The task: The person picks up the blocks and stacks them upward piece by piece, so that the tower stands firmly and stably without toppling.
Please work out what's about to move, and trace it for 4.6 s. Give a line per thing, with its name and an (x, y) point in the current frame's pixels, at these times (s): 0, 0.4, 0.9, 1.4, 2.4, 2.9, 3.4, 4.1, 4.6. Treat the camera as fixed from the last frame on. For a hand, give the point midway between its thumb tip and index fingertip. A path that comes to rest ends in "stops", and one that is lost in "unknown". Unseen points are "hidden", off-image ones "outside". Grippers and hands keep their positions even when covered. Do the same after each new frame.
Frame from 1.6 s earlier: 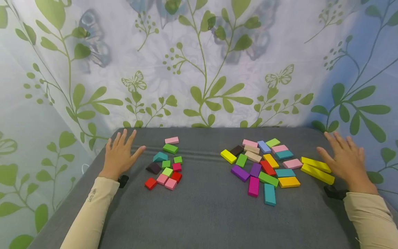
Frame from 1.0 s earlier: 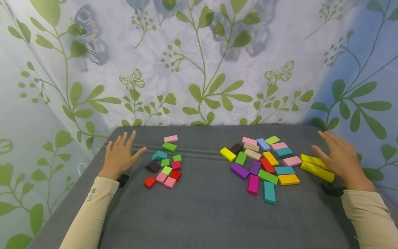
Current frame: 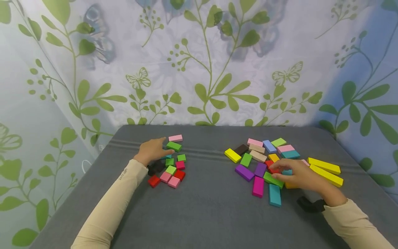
green block: (174, 146) (175, 146) (177, 145) (189, 153) (199, 173) stops
magenta block: (258, 187) (258, 187) (257, 185) (257, 188) (219, 187) (210, 177) stops
left hand: (171, 146) (176, 150) (178, 149) (190, 154) (200, 175) (199, 176) (200, 176) (201, 172) (190, 140)
right hand: (274, 175) (268, 187) (265, 191) (262, 193) (226, 189) (216, 178) (214, 178) (221, 174) (248, 168)

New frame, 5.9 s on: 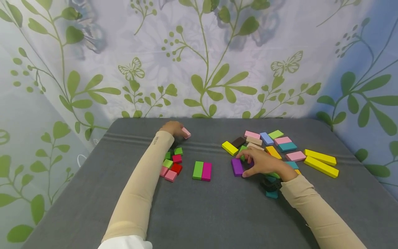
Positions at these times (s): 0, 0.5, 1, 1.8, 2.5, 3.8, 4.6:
light pink block: (186, 133) (198, 141) (212, 147) (219, 171) (215, 172) stops
purple block: (237, 167) (237, 167) (237, 166) (232, 170) (225, 173) stops
short yellow block: (229, 148) (229, 148) (229, 148) (229, 148) (229, 148) (230, 148) (218, 154)
left hand: (187, 133) (199, 142) (214, 148) (220, 173) (217, 174) (200, 158) (196, 170)
right hand: (243, 168) (242, 168) (242, 168) (237, 172) (230, 175) (238, 154) (227, 157)

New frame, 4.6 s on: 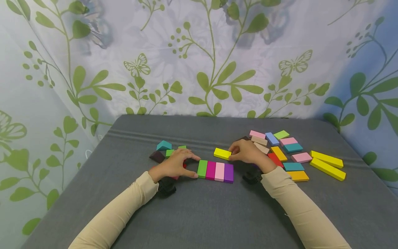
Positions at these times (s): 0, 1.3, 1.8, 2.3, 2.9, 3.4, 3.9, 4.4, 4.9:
short yellow block: (223, 154) (209, 157) stops
green block: (250, 151) (250, 151) (250, 151) (246, 153) (243, 153) (237, 156) (232, 160) (226, 160) (226, 161)
right hand: (232, 157) (219, 159) (232, 151) (253, 150) (251, 154) (246, 157) (242, 161) (236, 163) (237, 161)

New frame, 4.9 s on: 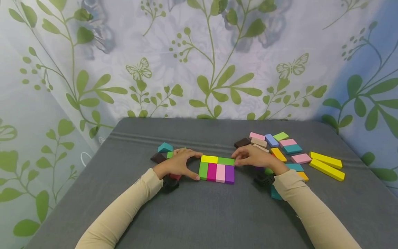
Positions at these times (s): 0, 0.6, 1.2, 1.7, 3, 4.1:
teal block: (275, 193) (275, 193) (273, 189) (250, 193) (209, 185) (206, 183)
right hand: (237, 162) (265, 169) (276, 186) (260, 192) (221, 189) (221, 184)

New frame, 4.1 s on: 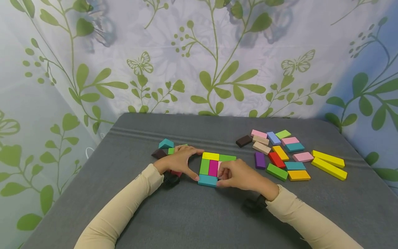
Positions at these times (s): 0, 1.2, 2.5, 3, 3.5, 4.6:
purple block: (260, 160) (254, 163) (231, 184) (227, 183) stops
right hand: (223, 182) (260, 160) (243, 188) (240, 186) (243, 176) (246, 143)

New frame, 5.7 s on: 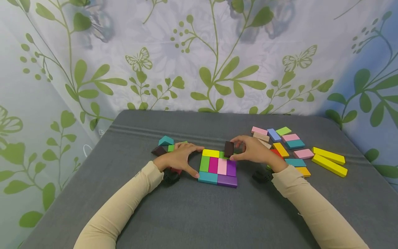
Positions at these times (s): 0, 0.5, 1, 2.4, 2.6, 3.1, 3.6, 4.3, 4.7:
dark brown block: (229, 149) (214, 161) (209, 164) stops
green block: (276, 168) (276, 168) (276, 168) (277, 169) (275, 169) (258, 170) (238, 166) (228, 166) (228, 166)
right hand: (234, 151) (219, 163) (214, 166) (282, 169) (279, 170) (262, 172) (242, 167) (233, 168) (232, 167)

